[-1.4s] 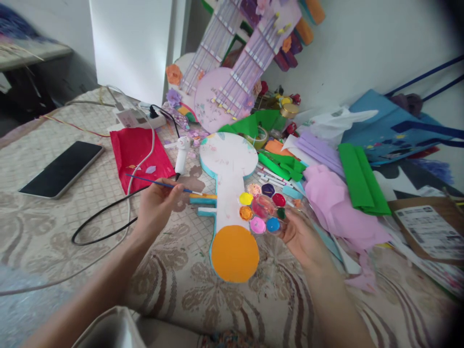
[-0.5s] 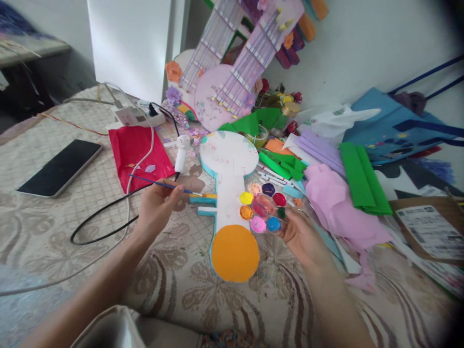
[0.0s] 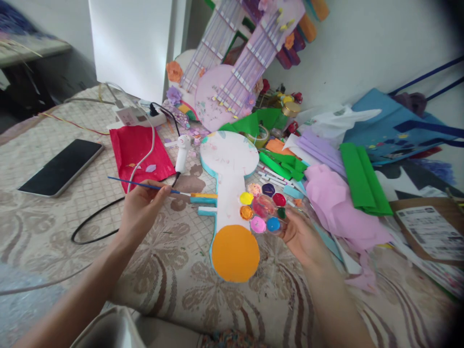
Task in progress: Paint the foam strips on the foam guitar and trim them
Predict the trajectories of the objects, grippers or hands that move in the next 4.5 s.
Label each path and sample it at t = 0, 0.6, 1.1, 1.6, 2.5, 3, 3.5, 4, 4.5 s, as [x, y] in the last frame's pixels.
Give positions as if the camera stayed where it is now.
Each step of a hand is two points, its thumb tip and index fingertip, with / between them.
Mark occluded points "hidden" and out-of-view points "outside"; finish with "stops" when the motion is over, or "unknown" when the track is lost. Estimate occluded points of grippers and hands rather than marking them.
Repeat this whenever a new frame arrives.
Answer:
thin blue paintbrush: [150, 187] [152, 180] [159, 192] [156, 206] [178, 203] [176, 203] [163, 204] [166, 204] [176, 203]
left hand: [173, 187]/[169, 189] [173, 178]/[173, 182] [174, 189]/[173, 193] [170, 203]/[171, 206] [193, 202]/[190, 205] [191, 201]/[188, 204] [181, 200]/[178, 204] [182, 201]/[180, 205] [190, 203]/[188, 204]
right hand: [284, 210]/[283, 208] [287, 209]/[284, 207] [288, 209]/[285, 207] [290, 211]/[290, 209] [294, 212]/[294, 211] stops

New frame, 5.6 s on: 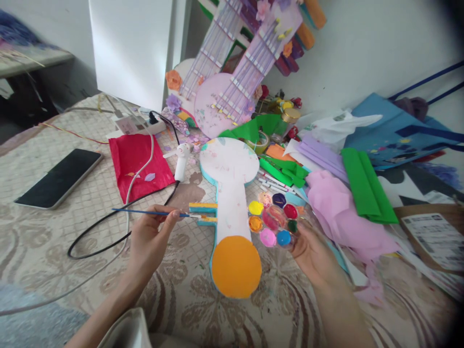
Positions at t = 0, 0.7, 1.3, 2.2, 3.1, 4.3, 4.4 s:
thin blue paintbrush: [158, 214] [156, 213] [162, 213] [169, 212] [150, 201] [207, 204] [209, 204]
left hand: [179, 211]/[177, 214] [177, 212]/[174, 212] [181, 211]/[178, 213] [185, 211]/[183, 212] [178, 197]/[174, 200] [209, 215]/[207, 216] [208, 213]/[204, 220]

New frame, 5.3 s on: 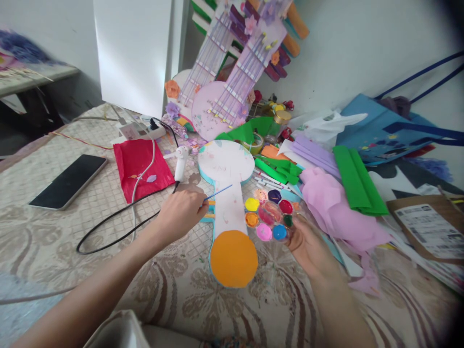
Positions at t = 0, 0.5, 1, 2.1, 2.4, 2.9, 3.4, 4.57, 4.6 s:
thin blue paintbrush: [207, 198] [195, 188] [170, 172] [202, 203] [180, 204] [171, 214] [174, 215] [145, 200] [145, 199]
left hand: [203, 203]/[200, 211] [201, 198]/[198, 205] [190, 184]/[189, 188] [202, 213]/[202, 216] [193, 214]/[189, 219] [186, 215]/[182, 229] [190, 232]/[181, 228] [163, 198]/[168, 206] [163, 198]/[168, 205]

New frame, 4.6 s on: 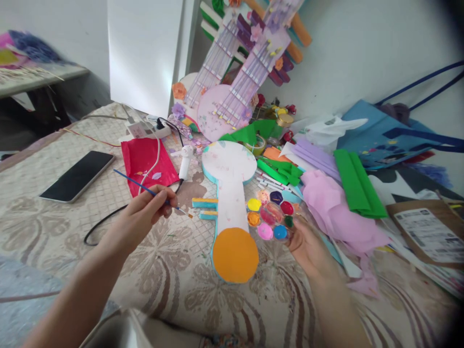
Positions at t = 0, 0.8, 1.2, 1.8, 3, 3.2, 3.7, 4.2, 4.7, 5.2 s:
thin blue paintbrush: [153, 193] [171, 205] [177, 210] [181, 210] [165, 208] [186, 207] [213, 212] [215, 218] [205, 216] [170, 206]
left hand: [170, 192]/[174, 200] [185, 204]/[190, 204] [190, 209]/[193, 207] [194, 210]/[197, 209] [183, 206]/[185, 205] [201, 207]/[203, 206] [228, 214]/[231, 213] [227, 220]/[234, 219] [220, 216]/[225, 215] [184, 205]/[183, 204]

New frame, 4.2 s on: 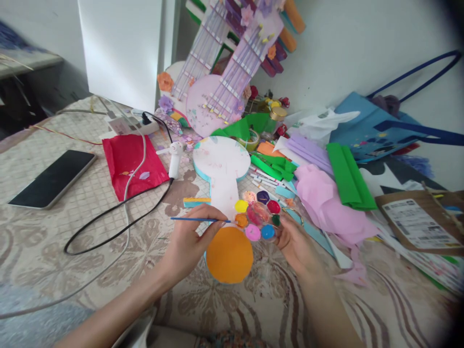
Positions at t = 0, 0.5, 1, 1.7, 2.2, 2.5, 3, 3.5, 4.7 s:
thin blue paintbrush: [207, 219] [195, 219] [159, 209] [169, 209] [169, 210] [162, 211] [147, 211] [146, 210] [172, 206]
left hand: [219, 221]/[226, 221] [211, 218]/[217, 217] [174, 207]/[173, 206] [184, 209]/[182, 207] [184, 209]/[182, 208] [178, 210]/[177, 209] [170, 209]/[168, 207] [170, 209]/[169, 208] [189, 206]/[185, 206]

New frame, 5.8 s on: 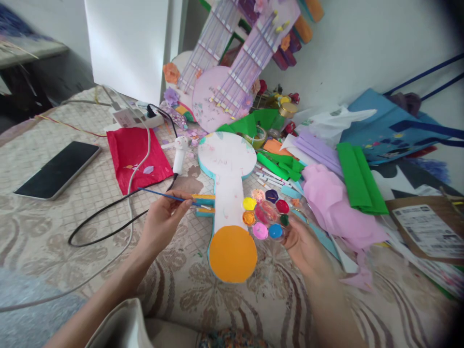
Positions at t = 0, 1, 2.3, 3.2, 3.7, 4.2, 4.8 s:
thin blue paintbrush: [178, 199] [172, 202] [166, 206] [155, 207] [158, 206] [153, 205] [149, 204]
left hand: [193, 201]/[190, 199] [190, 203]/[189, 202] [184, 207]/[185, 205] [178, 206]/[179, 204] [179, 206]/[179, 205] [176, 205]/[175, 203] [174, 204]/[174, 201]

